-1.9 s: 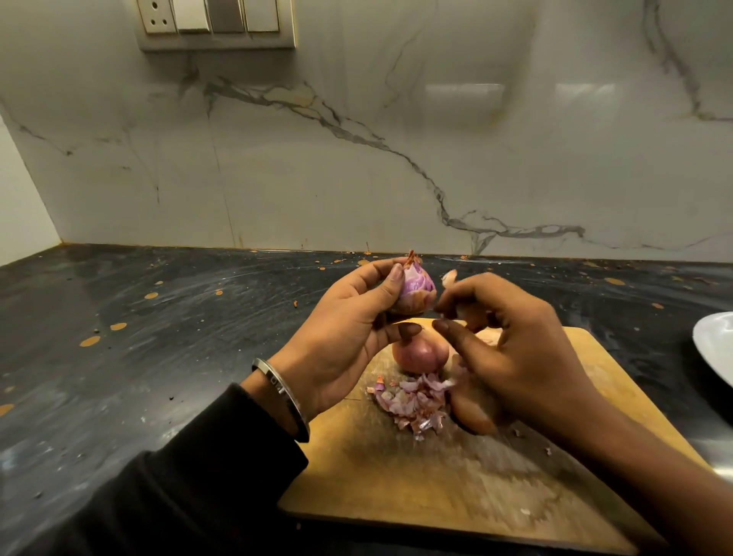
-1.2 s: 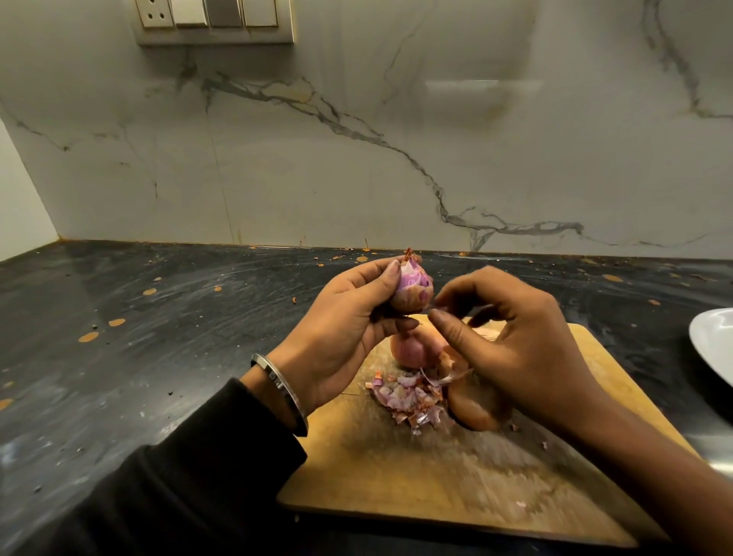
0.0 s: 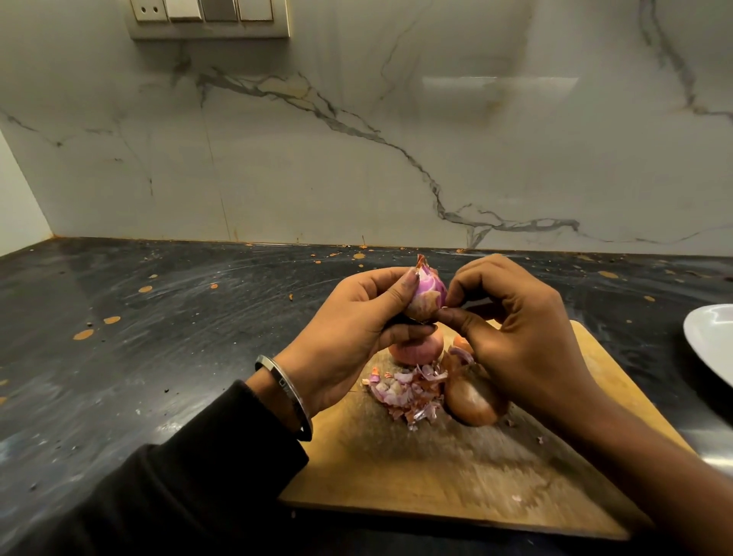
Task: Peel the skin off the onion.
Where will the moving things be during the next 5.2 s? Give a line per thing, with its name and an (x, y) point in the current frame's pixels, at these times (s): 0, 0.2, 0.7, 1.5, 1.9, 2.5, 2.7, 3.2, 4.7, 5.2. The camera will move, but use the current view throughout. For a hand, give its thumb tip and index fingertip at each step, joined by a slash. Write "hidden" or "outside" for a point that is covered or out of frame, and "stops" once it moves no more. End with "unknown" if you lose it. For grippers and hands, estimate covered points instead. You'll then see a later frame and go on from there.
small purple onion: (425, 293) (421, 291) (410, 285) (424, 289) (425, 289) (428, 294) (423, 290) (418, 281) (425, 301) (422, 293)
left hand: (414, 278)/(435, 281) (408, 270)/(429, 263) (400, 265)/(419, 258) (412, 280)/(435, 265) (412, 283)/(435, 266) (420, 287)/(441, 271) (415, 285)/(436, 268) (405, 273)/(422, 260) (434, 324)/(432, 277) (429, 315)/(431, 270)
right hand: (442, 317)/(447, 308) (442, 318)/(446, 308) (423, 327)/(428, 315) (433, 309)/(446, 282) (434, 310)/(443, 278) (438, 318)/(447, 304) (435, 312)/(445, 295) (438, 312)/(435, 301) (450, 303)/(450, 300) (453, 295)/(443, 288)

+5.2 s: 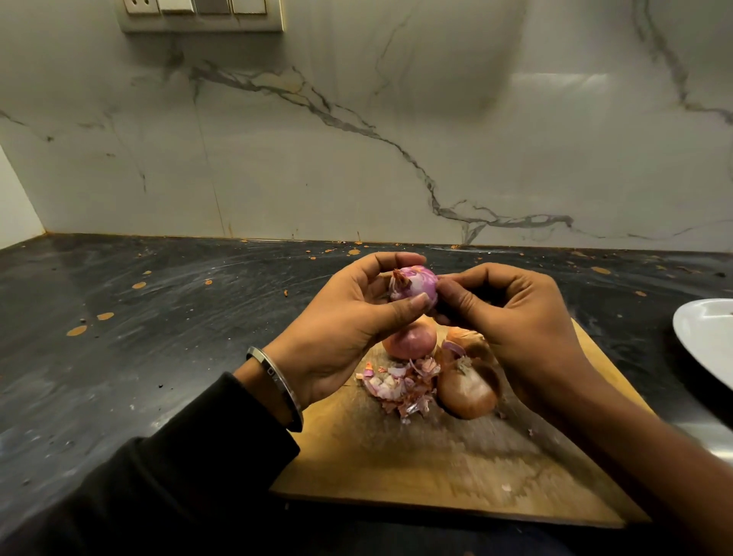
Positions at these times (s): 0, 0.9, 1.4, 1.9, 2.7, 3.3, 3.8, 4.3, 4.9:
left hand: (421, 309)/(424, 265) (409, 287)/(422, 265) (400, 280)/(413, 258) (411, 293)/(421, 260) (416, 297)/(426, 264) (415, 299)/(425, 266) (421, 306)/(428, 271) (419, 307)/(430, 275) (420, 299)/(425, 272)
right hand: (445, 289)/(436, 283) (446, 297)/(443, 283) (436, 299)/(441, 294) (442, 292)/(434, 277) (440, 295)/(432, 290) (439, 297)/(431, 295) (440, 298)/(430, 301) (445, 298)/(439, 305) (445, 300)/(438, 304)

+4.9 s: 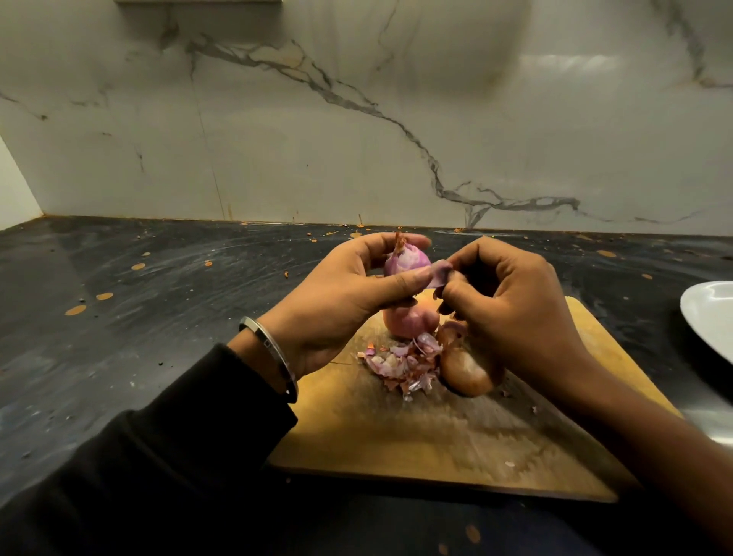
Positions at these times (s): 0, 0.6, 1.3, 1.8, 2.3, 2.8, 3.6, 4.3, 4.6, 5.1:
left hand: (423, 274)/(429, 248) (419, 272)/(428, 249) (410, 255)/(416, 248) (404, 249)/(419, 242) (399, 257)/(422, 251) (412, 270)/(428, 258) (416, 262)/(429, 263) (415, 258)/(430, 258) (411, 245)/(428, 265) (410, 240)/(429, 260)
right hand: (449, 277)/(442, 281) (440, 280)/(435, 275) (414, 301)/(435, 274) (417, 296)/(433, 264) (420, 289)/(437, 258) (427, 293)/(442, 268) (428, 291)/(444, 278) (438, 287)/(444, 275) (427, 297)/(439, 272) (430, 290)/(443, 280)

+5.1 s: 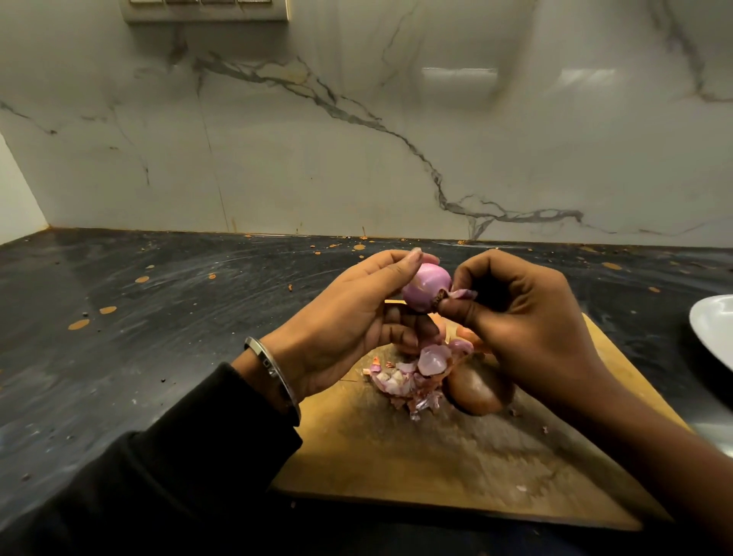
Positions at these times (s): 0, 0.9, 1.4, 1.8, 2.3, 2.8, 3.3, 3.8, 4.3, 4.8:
small purple onion: (426, 287) (420, 284) (428, 293) (425, 289) (418, 297) (389, 277) (416, 299) (422, 309) (418, 303) (399, 278)
left hand: (417, 257)/(435, 276) (412, 253)/(430, 283) (434, 275)/(457, 268) (426, 264)/(449, 273) (419, 246)/(443, 289) (378, 239)/(407, 280) (412, 238)/(438, 298) (427, 262)/(431, 315) (415, 240)/(436, 320) (387, 226)/(414, 281)
right hand: (437, 306)/(451, 297) (438, 302)/(443, 278) (453, 292)/(448, 292) (453, 295)/(453, 293) (448, 306)/(443, 304) (417, 324)/(416, 324) (427, 308)/(437, 289) (432, 315)/(434, 304) (440, 308)/(444, 305) (445, 303)/(432, 295)

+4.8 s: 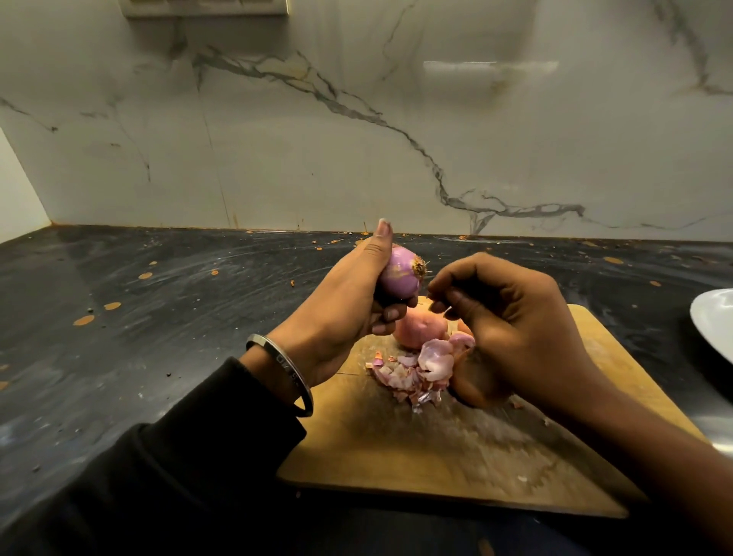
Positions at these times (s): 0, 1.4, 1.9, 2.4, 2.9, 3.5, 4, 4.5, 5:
small purple onion: (401, 273) (430, 277) (426, 264) (432, 276) (422, 261) (436, 275) (426, 266) (425, 269) (432, 282)
left hand: (389, 221)/(416, 276) (423, 259)/(445, 254) (421, 267)/(425, 238) (437, 281)/(426, 257) (418, 269)/(426, 236) (422, 271)/(439, 253) (420, 271)/(429, 240) (421, 266)/(429, 248) (433, 285)/(433, 258)
right hand: (446, 297)/(433, 289) (456, 279)/(451, 285) (443, 285)/(448, 266) (456, 290)/(457, 290) (448, 283)/(451, 258) (459, 282)/(463, 273) (451, 280)/(457, 251) (463, 275)/(456, 244) (462, 277)/(456, 266)

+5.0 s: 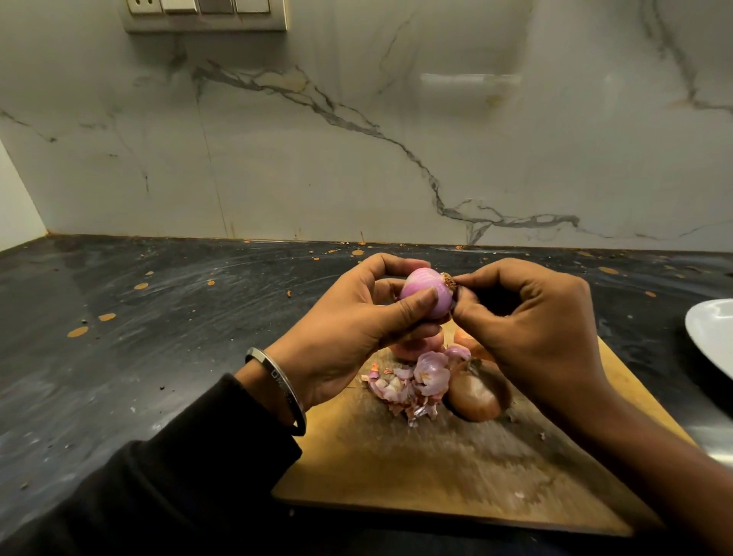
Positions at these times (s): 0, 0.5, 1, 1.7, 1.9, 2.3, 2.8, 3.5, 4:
small purple onion: (427, 295) (419, 282) (421, 290) (423, 280) (422, 281) (425, 285) (428, 286) (428, 286) (442, 302)
left hand: (428, 299)/(428, 271) (405, 266)/(432, 252) (432, 300)/(429, 267) (428, 312)/(425, 256) (428, 316)/(429, 259) (430, 312)/(435, 262) (426, 318)/(425, 256) (419, 287)/(434, 261) (457, 324)/(454, 280)
right hand: (457, 290)/(451, 279) (463, 270)/(457, 285) (454, 284)/(446, 272) (476, 263)/(464, 288) (457, 276)/(447, 275) (454, 292)/(447, 287) (462, 284)/(450, 268) (456, 277)/(453, 251) (460, 280)/(466, 281)

